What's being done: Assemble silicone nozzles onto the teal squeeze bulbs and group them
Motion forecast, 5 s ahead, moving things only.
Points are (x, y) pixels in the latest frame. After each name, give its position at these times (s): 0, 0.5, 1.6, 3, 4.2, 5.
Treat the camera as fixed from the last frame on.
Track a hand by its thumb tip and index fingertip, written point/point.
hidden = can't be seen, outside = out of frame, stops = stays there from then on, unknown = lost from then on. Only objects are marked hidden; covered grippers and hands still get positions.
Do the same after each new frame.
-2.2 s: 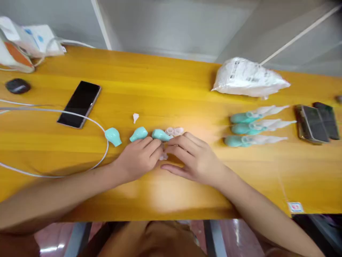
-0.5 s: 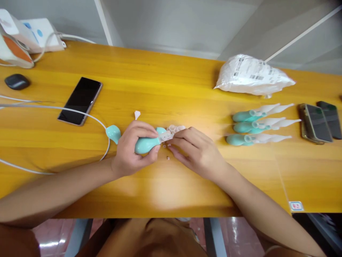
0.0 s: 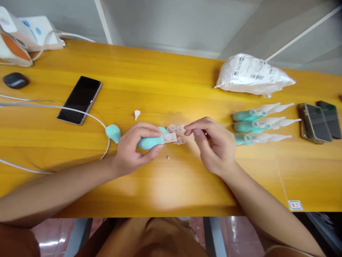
teal squeeze bulb: (150, 143) (159, 156) (150, 111) (149, 117) stops
teal squeeze bulb: (113, 133) (113, 133) (113, 133) (113, 133) (102, 117) (108, 110)
teal squeeze bulb: (141, 131) (141, 131) (141, 131) (115, 108) (128, 112) (128, 112)
teal squeeze bulb: (163, 131) (163, 131) (163, 131) (161, 131) (166, 113) (166, 113)
clear plastic connector collar: (170, 137) (179, 155) (202, 126) hidden (188, 135) (188, 135)
left hand: (163, 146)/(160, 138) (168, 165)/(170, 156) (155, 118)/(153, 107) (113, 111)/(114, 108) (94, 119)/(99, 114) (101, 112)/(103, 102)
right hand: (195, 131)/(184, 131) (178, 161)/(176, 168) (201, 132)/(195, 123) (166, 135)/(160, 129) (221, 108)/(211, 106) (269, 108)/(267, 106)

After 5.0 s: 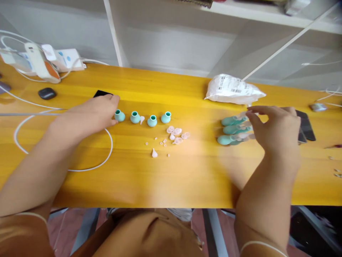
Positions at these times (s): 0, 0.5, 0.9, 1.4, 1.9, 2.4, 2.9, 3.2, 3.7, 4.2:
teal squeeze bulb: (230, 121) (221, 112) (167, 164) (167, 168) (159, 198) (161, 179) (162, 176) (154, 166) (154, 162) (155, 166)
clear plastic connector collar: hidden (240, 111) (171, 149) (172, 167) (172, 185) (171, 164) (171, 167) (155, 160) (152, 152) (154, 157)
white silicone nozzle tip: hidden (255, 107) (175, 141) (174, 144) (182, 184) (178, 161) (196, 148) (171, 164) (168, 164) (170, 169)
left hand: (114, 117)/(116, 110) (162, 133)/(164, 120) (176, 156)/(177, 162) (174, 156)/(175, 163) (167, 201)/(165, 201) (176, 172)/(172, 180) (178, 173)/(171, 180) (176, 169)/(170, 160) (176, 169)/(167, 157) (176, 176)/(168, 162)
right hand: (247, 114)/(246, 112) (264, 103)/(264, 104) (181, 140)/(175, 134) (181, 156)/(169, 150) (177, 150)/(170, 148) (182, 155)/(182, 165) (199, 143)/(191, 154) (175, 161)/(170, 163) (175, 167)/(167, 158) (176, 153)/(172, 147)

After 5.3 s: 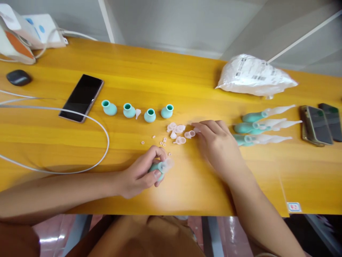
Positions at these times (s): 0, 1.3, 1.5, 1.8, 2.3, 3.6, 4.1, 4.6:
teal squeeze bulb: (157, 171) (169, 185) (169, 177) (173, 188) (191, 115) (184, 114) stops
teal squeeze bulb: (239, 141) (239, 141) (239, 141) (239, 141) hidden (182, 209) (155, 177) (162, 179)
clear plastic connector collar: (166, 166) (191, 150) stops
clear plastic connector collar: hidden hidden hidden hidden hidden (194, 194) (165, 162) (169, 162)
white silicone nozzle tip: hidden hidden hidden hidden hidden (202, 185) (170, 152) (174, 152)
left hand: (162, 172)/(164, 169) (176, 205)/(170, 183) (174, 193)/(169, 171) (173, 198)/(161, 170) (172, 188)/(163, 190) (170, 201)/(184, 185) (166, 167)/(167, 172) (172, 167)/(169, 174)
right hand: (201, 134)/(190, 126) (186, 147)/(198, 154) (186, 156)/(204, 155) (185, 195)/(179, 179) (198, 118)/(200, 111) (206, 179)/(205, 184) (174, 171)/(168, 158) (178, 167)/(173, 164)

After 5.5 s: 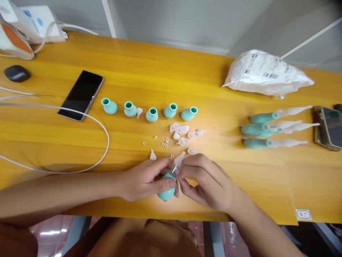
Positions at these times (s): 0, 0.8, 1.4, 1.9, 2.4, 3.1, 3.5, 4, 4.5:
teal squeeze bulb: (167, 186) (167, 187) (165, 181) (156, 180) (160, 182) (150, 172) (152, 178) (152, 171) (156, 171)
clear plastic connector collar: (174, 170) (174, 172) (168, 163) (160, 164) (171, 179) (157, 166) (162, 176) (161, 163) (166, 166)
white silicone nozzle tip: (179, 160) (177, 162) (173, 151) (167, 153) (183, 176) (167, 172) (170, 181) (167, 170) (173, 173)
left hand: (179, 184)/(175, 182) (180, 187)/(172, 179) (175, 173)/(171, 176) (162, 167)/(164, 174) (173, 191)/(167, 186) (171, 179)/(164, 172) (172, 185)/(161, 178) (170, 176)/(163, 173) (176, 176)/(167, 180)
right hand: (181, 179)/(177, 177) (178, 181)/(176, 180) (188, 178)/(171, 166) (178, 157)/(172, 155) (182, 177)/(186, 181) (177, 176)/(174, 158) (180, 182)/(172, 180) (184, 151)/(178, 145) (172, 180)/(172, 170)

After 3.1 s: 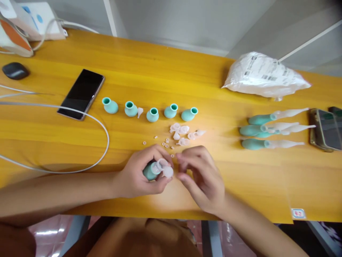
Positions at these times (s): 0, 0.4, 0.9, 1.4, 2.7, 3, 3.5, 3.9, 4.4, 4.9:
teal squeeze bulb: (151, 171) (153, 178) (153, 171) (157, 171) (166, 181) (174, 206) (151, 131) (146, 131) (140, 133) (140, 133)
teal squeeze bulb: (250, 131) (250, 131) (250, 131) (250, 131) (250, 131) (250, 131) (250, 131) (250, 131) (250, 131) (257, 125)
clear plastic connector collar: (159, 166) (163, 176) (162, 163) (167, 166) (185, 180) (190, 201) (235, 119) (215, 131) stops
white silicone nozzle tip: (168, 172) (171, 181) (168, 170) (174, 173) (207, 126) stops
white silicone nozzle tip: hidden hidden hidden hidden hidden hidden hidden hidden (293, 128) (319, 129)
left hand: (172, 179)/(164, 172) (173, 185)/(162, 178) (171, 176)/(164, 173) (177, 176)/(168, 179) (177, 196)/(175, 171) (182, 215)/(172, 194) (153, 133)/(157, 129) (141, 133)/(143, 131) (161, 170)/(164, 168) (163, 177)/(186, 170)
right hand: (177, 176)/(175, 158) (181, 182)/(173, 179) (184, 152)/(178, 145) (172, 180)/(173, 170) (179, 212)/(189, 184) (193, 216)/(193, 208) (235, 122)/(233, 116) (214, 131)/(206, 127) (283, 123)/(282, 113) outside/(341, 115)

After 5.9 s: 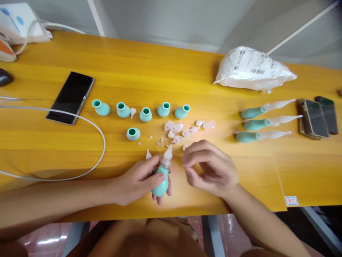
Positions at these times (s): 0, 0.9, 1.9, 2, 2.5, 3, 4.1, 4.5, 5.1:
teal squeeze bulb: (160, 182) (157, 191) (146, 177) (146, 175) (149, 176) (154, 195) (160, 189) (163, 205) (155, 179)
clear plastic connector collar: (166, 163) (168, 191) (143, 176) (143, 174) (149, 168) (163, 197) (176, 192) (184, 199) (195, 153)
white silicone nozzle tip: (169, 152) (185, 178) (164, 180) (164, 177) (199, 150) (227, 128) (199, 140) stops
left hand: (169, 174)/(166, 178) (165, 198)/(171, 198) (170, 190)/(165, 177) (168, 188)/(164, 175) (172, 193)/(164, 182) (170, 214)/(169, 201) (174, 201)/(166, 184) (170, 218)/(159, 199) (166, 191)/(166, 181)
right hand: (181, 166)/(182, 164) (184, 165)/(189, 189) (177, 185)/(176, 184) (177, 174)/(177, 174) (175, 186)/(164, 179) (219, 134)/(223, 130) (171, 208)/(172, 190) (187, 223)/(182, 203) (194, 158)/(193, 147)

